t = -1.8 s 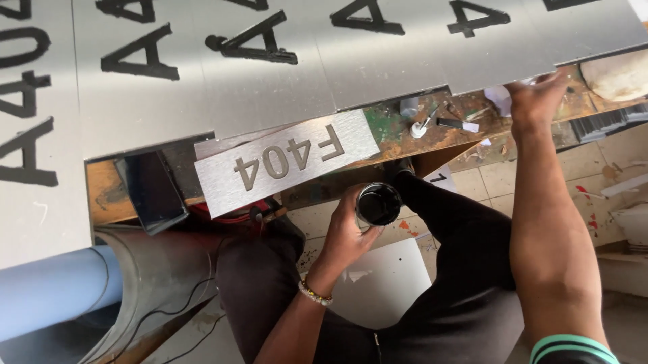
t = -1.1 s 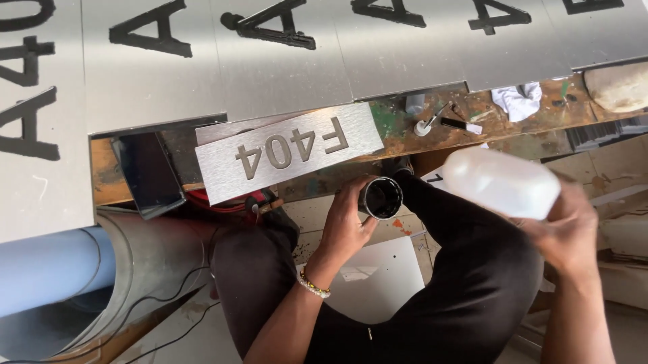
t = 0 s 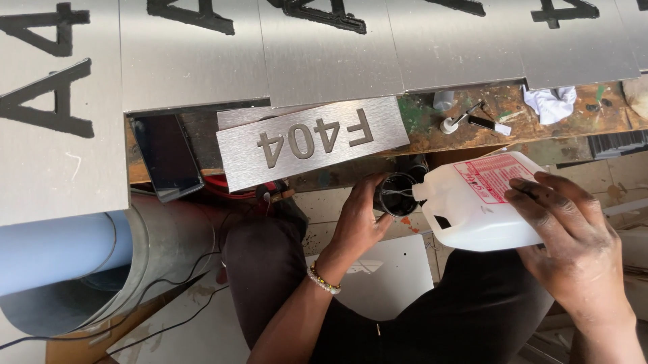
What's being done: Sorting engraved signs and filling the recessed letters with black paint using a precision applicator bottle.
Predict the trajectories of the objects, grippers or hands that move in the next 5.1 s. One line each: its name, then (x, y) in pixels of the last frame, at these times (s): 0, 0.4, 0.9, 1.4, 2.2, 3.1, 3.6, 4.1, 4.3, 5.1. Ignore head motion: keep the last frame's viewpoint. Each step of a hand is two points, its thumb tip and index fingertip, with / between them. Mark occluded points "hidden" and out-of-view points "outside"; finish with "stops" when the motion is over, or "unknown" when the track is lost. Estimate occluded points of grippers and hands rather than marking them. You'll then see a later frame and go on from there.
white plastic jug with red label: (484, 201) (485, 203) (486, 209) (562, 181) (570, 101) stops
flat paint-stained stirring stick: (489, 124) (489, 124) (489, 124) (489, 124) (489, 124) (421, 195) hidden hidden hidden hidden
left hand: (393, 212)/(386, 175) (392, 210)/(388, 174) (397, 211)/(388, 175) (407, 213)/(394, 178) (404, 216)/(402, 178) (398, 215)/(395, 177) (391, 218)/(392, 176) (395, 214)/(394, 174) stops
right hand: (537, 223)/(514, 196) (536, 224)/(515, 198) (516, 227)/(520, 198) (540, 206)/(580, 169) (563, 115)/(618, 99) (448, 202)/(440, 189) (411, 189)/(408, 196) (400, 196)/(406, 208) (406, 190)/(412, 204) (404, 190)/(409, 198)

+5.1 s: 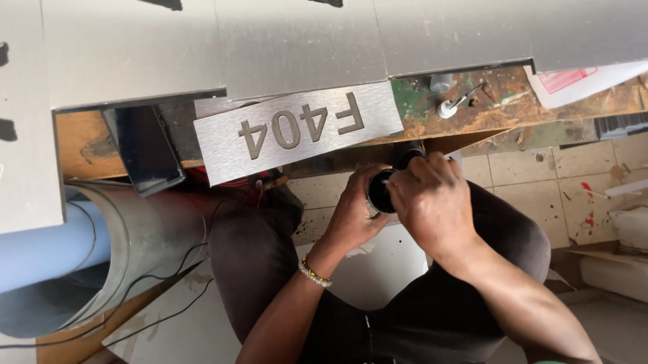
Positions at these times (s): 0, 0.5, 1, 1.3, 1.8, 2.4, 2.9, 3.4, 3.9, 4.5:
flat paint-stained stirring stick: hidden (398, 195) hidden hidden hidden (410, 196) (428, 196) (415, 183) (487, 146) (494, 95)
right hand: (396, 182)/(402, 190) (406, 197)/(411, 198) (404, 186)/(406, 192) (396, 182)/(402, 193) (389, 194)/(394, 194) (428, 202)/(432, 204) (454, 206)/(456, 204) (442, 187)/(444, 186) (515, 162)/(519, 157) (533, 119)/(555, 94)

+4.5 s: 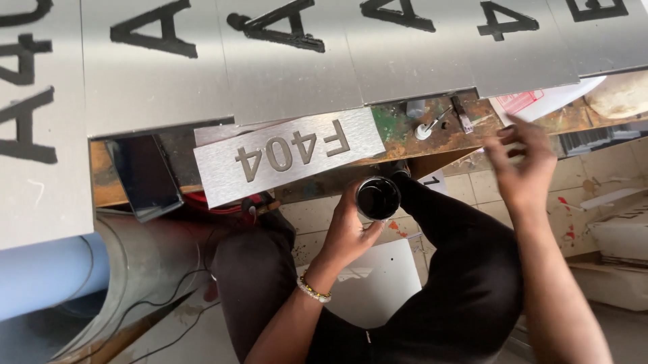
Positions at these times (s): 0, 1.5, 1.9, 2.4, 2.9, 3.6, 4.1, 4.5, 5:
small jar of black paint: (377, 199) (509, 178) (503, 175) (461, 176) (423, 191) (427, 158) (416, 177) (409, 178) (401, 180)
small translucent applicator bottle: (416, 108) hidden (415, 98) (384, 183) (366, 201) stops
left hand: (385, 215)/(372, 180) (430, 96)/(417, 91) (417, 119)/(398, 109) (387, 206)/(381, 172) (377, 217)/(363, 187) (371, 214)/(362, 188) (371, 212)/(366, 189) (370, 209)/(366, 186) (368, 205)/(364, 180)
right hand: (496, 134)/(512, 112) (474, 196)/(503, 174) (472, 193)/(500, 169) (434, 195)/(460, 160) (405, 217)/(426, 170) (415, 192)/(431, 131) (407, 203)/(418, 148) (404, 196)/(410, 148) (403, 193)/(401, 153)

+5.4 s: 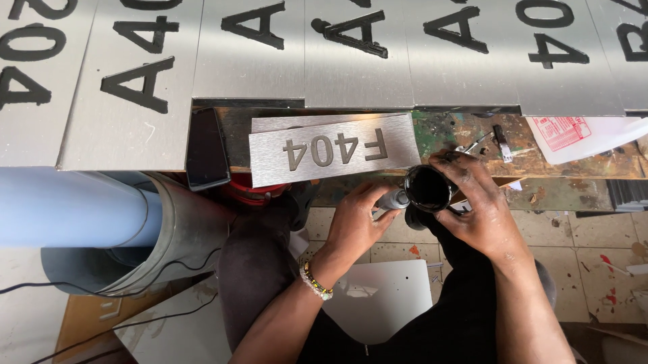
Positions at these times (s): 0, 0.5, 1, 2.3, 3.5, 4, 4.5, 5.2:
right hand: (432, 199)/(432, 161) (432, 196)/(431, 160) (433, 195)/(432, 163) (426, 189)/(422, 163) (422, 187)/(398, 174) stops

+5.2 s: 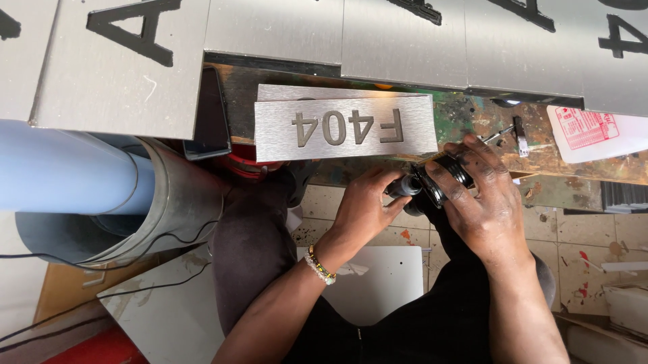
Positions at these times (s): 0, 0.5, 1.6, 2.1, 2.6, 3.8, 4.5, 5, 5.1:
small jar of black paint: (443, 177) (435, 175) (444, 177) (579, 142) (565, 140) stops
white needle nozzle cap: (491, 139) (491, 139) (491, 139) (491, 139) (491, 139) (484, 142) (443, 189) (436, 191) (433, 193)
left hand: (407, 194)/(405, 171) (406, 196)/(402, 175) (405, 194)/(401, 177) (409, 196)/(410, 175) (418, 201)/(420, 182) (420, 203)/(420, 180) (416, 205)/(418, 181) stops
right hand: (444, 173)/(422, 164) (443, 176)/(421, 164) (443, 191)/(451, 152) (558, 152)/(591, 129) (545, 146)/(581, 142) (461, 152)/(480, 147) (442, 189)/(447, 181) (430, 200)/(426, 179) (429, 204)/(427, 180)

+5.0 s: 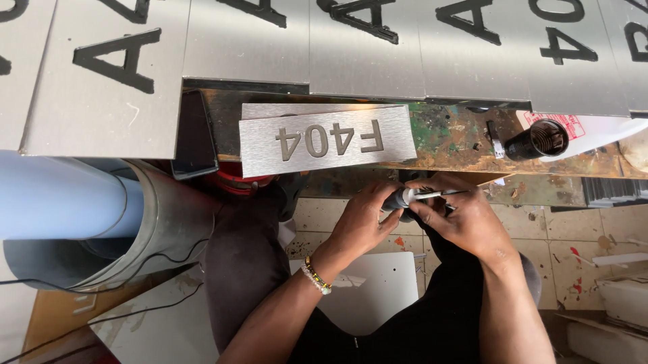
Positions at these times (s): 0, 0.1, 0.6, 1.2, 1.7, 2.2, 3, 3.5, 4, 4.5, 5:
small translucent applicator bottle: (394, 200) (394, 201) (397, 203) (392, 199) (389, 200) (381, 202) (414, 216) (410, 209) (397, 196) (411, 226) (380, 194)
white needle nozzle cap: (414, 196) (412, 198) (418, 196) (407, 195) (401, 198) (401, 196) (433, 212) (437, 206) (431, 196) (436, 226) (387, 184)
left hand: (401, 211)/(402, 186) (400, 212)/(404, 187) (401, 210)/(404, 190) (398, 209)/(400, 186) (396, 210)/(396, 191) (397, 213)/(389, 189) (435, 234)/(423, 238) (423, 217)/(432, 206) (412, 206)/(404, 177) (437, 234)/(449, 217) (405, 184)/(395, 190)
right hand: (412, 206)/(407, 185) (412, 210)/(407, 187) (402, 206)/(431, 206) (404, 209)/(409, 186) (405, 211)/(407, 188) (392, 207)/(390, 182) (407, 212)/(433, 205) (416, 215)/(438, 209) (407, 208)/(425, 192) (415, 240)/(420, 224) (571, 168)/(540, 193)

